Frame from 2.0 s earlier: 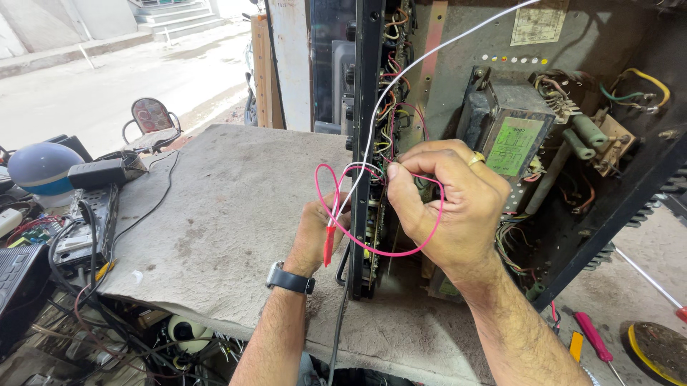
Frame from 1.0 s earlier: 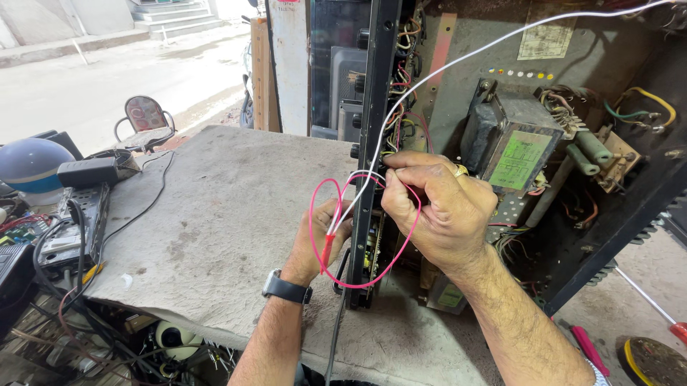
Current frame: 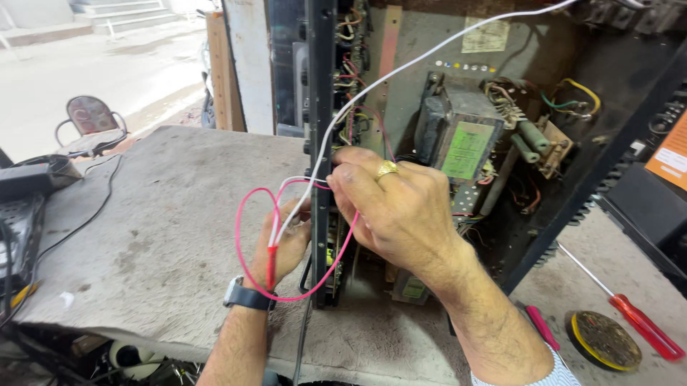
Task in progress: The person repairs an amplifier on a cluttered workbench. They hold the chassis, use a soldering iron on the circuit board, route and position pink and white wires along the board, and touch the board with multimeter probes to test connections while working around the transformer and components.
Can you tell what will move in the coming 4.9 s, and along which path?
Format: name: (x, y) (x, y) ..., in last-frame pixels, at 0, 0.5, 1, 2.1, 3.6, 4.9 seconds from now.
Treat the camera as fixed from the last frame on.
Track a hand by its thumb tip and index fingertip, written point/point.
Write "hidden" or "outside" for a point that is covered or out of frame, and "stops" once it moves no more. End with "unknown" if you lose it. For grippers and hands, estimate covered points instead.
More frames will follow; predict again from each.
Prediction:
pink and white wire with red taped joint: (278, 234) (308, 215) (322, 201) (322, 203) (306, 216) (306, 219)
left hand: (313, 223)/(322, 207) (318, 215)/(324, 205) (323, 215)/(327, 204) (319, 193)/(330, 194) (319, 175)/(325, 170) (319, 172)/(328, 177)
right hand: (335, 184)/(343, 180) (339, 170)/(351, 163) (343, 170)/(351, 164) (344, 160)/(354, 159) (339, 166)/(354, 162) (340, 168)/(353, 168)

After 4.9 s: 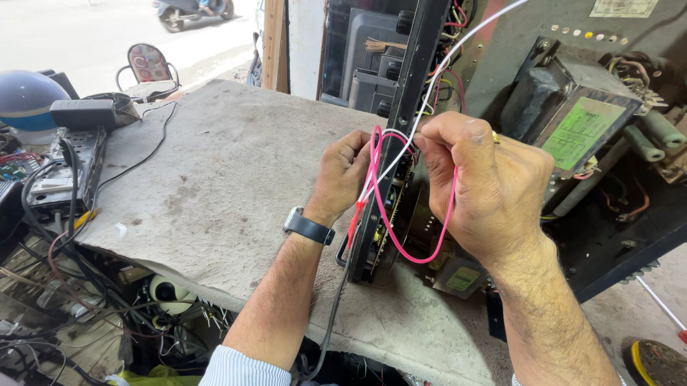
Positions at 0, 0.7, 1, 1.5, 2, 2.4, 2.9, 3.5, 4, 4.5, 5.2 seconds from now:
pink and white wire with red taped joint: (374, 184) (370, 186) (367, 188) (367, 188) (375, 183) (405, 164) (403, 171) (380, 184) (362, 194) stops
left hand: (376, 143)/(384, 149) (377, 142)/(380, 147) (374, 146)/(380, 149) (374, 152)/(379, 141) (377, 168)/(382, 164) (377, 179)/(374, 192) (377, 180)/(374, 194) (375, 181)/(374, 194) (374, 189)/(380, 180) (366, 187)/(364, 198) (371, 195)/(378, 173)
right hand: (420, 134)/(439, 134) (415, 130)/(435, 129) (415, 132)/(436, 129) (417, 131)/(440, 131) (422, 132)/(439, 129) (424, 128)/(442, 127) (438, 120)/(463, 115) (421, 130)/(436, 125) stops

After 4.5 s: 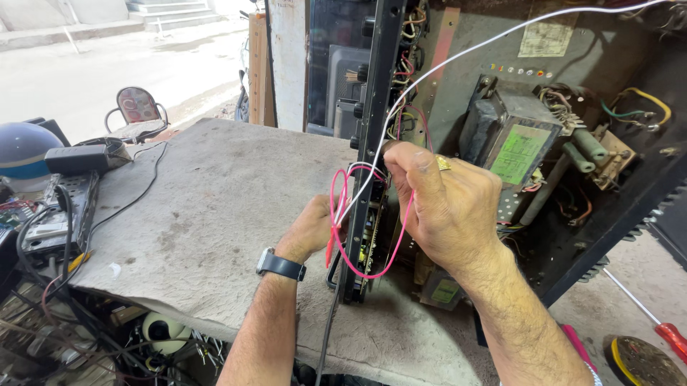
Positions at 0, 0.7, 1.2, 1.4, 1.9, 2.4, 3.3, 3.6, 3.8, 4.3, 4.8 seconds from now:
pink and white wire with red taped joint: (338, 220) (340, 220) (323, 226) (321, 216) (334, 225) (349, 212) (330, 223) stops
left hand: (351, 211)/(350, 221) (355, 218)/(361, 197) (347, 219)/(361, 204) (355, 217)/(364, 201) (351, 216)/(358, 208) (354, 198)/(362, 185) (341, 198)/(356, 183) (352, 192)/(358, 185) (353, 190)/(361, 184) (355, 194)/(363, 184) (349, 194)/(354, 183)
right hand: (391, 157)/(394, 152) (388, 158)/(397, 155) (403, 168)/(393, 158) (399, 168)/(391, 150) (396, 161)/(394, 152) (387, 151)/(389, 144) (395, 155)/(395, 143) (389, 156)/(394, 147) (390, 159)/(395, 147) (390, 163)/(397, 145) (391, 157)/(400, 139)

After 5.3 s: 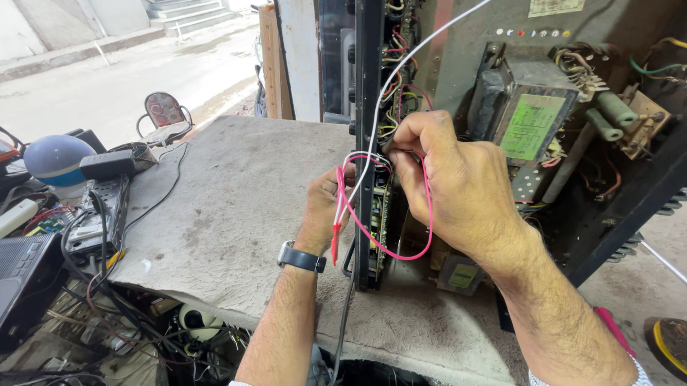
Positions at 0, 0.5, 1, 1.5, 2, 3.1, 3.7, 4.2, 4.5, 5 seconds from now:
pink and white wire with red taped joint: (345, 208) (353, 203) (354, 207) (346, 224) (375, 191) (348, 223) (361, 215) (362, 212) (357, 218) (360, 208)
left hand: (362, 188)/(363, 174) (366, 184)/(367, 175) (365, 182)/(369, 175) (361, 184)/(367, 174) (339, 154)/(352, 147) (355, 163)/(353, 140) (355, 173)/(360, 153) stops
right hand: (396, 154)/(410, 130) (391, 156)/(405, 135) (390, 161)/(393, 141) (408, 158)/(417, 143) (398, 186)/(418, 179) (420, 135)/(444, 119) (395, 160)/(400, 146) (397, 161)/(394, 149) (396, 165)/(392, 155) (409, 137)/(429, 125)

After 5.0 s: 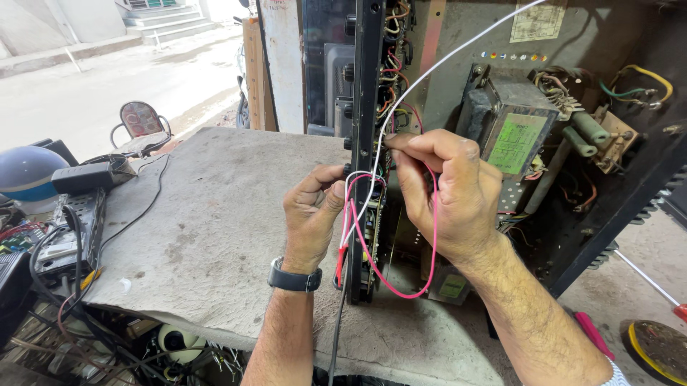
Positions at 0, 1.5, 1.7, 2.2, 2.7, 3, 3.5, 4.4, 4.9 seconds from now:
pink and white wire with red taped joint: (355, 222) (435, 190) (444, 189) (379, 213) (405, 199) (400, 196) (391, 201) (366, 211) (408, 195)
left hand: (346, 186)/(349, 169) (350, 186)/(357, 195) (361, 195)/(361, 201) (361, 205)/(363, 205) (363, 204)/(366, 207) (365, 197)/(365, 210) (358, 207)/(359, 194) (345, 175)/(352, 157) (362, 200)/(368, 207)
right hand: (402, 152)/(421, 141) (414, 180)/(406, 167) (419, 171)/(409, 160) (409, 172)/(353, 206) (424, 168)/(379, 162) (424, 171)/(387, 187) (391, 163)/(379, 161) (400, 164)/(377, 152) (420, 170)/(395, 154)

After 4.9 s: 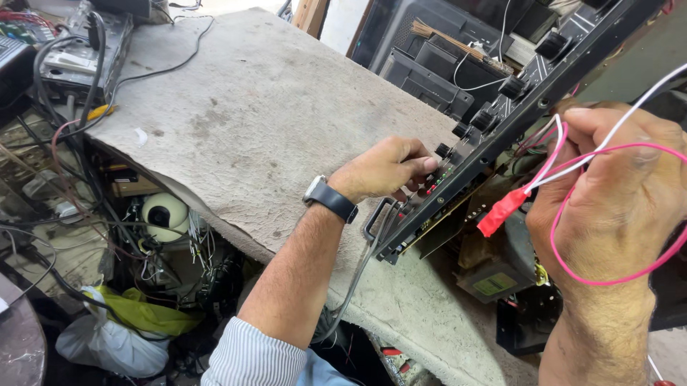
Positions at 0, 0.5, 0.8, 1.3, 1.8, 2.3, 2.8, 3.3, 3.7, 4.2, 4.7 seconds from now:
pink and white wire with red taped joint: (553, 175) (547, 174) (561, 174) (582, 178) (557, 174) (545, 174) (517, 172) (499, 167) (487, 169) (491, 171) (504, 173)
left hand: (433, 160)/(430, 170) (433, 167)/(434, 161) (446, 147)/(449, 142) (440, 157)/(449, 137) (465, 131)/(461, 127) (461, 131)/(465, 119) (466, 118)/(463, 126) (448, 133)/(458, 126) (444, 135)/(452, 122) (430, 138)/(430, 145) (428, 152)/(429, 157)
right hand: (574, 153)/(593, 119) (569, 137)/(584, 119) (572, 145)/(584, 121) (569, 164)/(582, 147) (568, 139)/(576, 132) (559, 136)/(568, 125) (561, 141)/(573, 109) (547, 134)/(574, 99) (552, 138)/(571, 103) (544, 138)/(582, 103) (556, 133)/(600, 93)

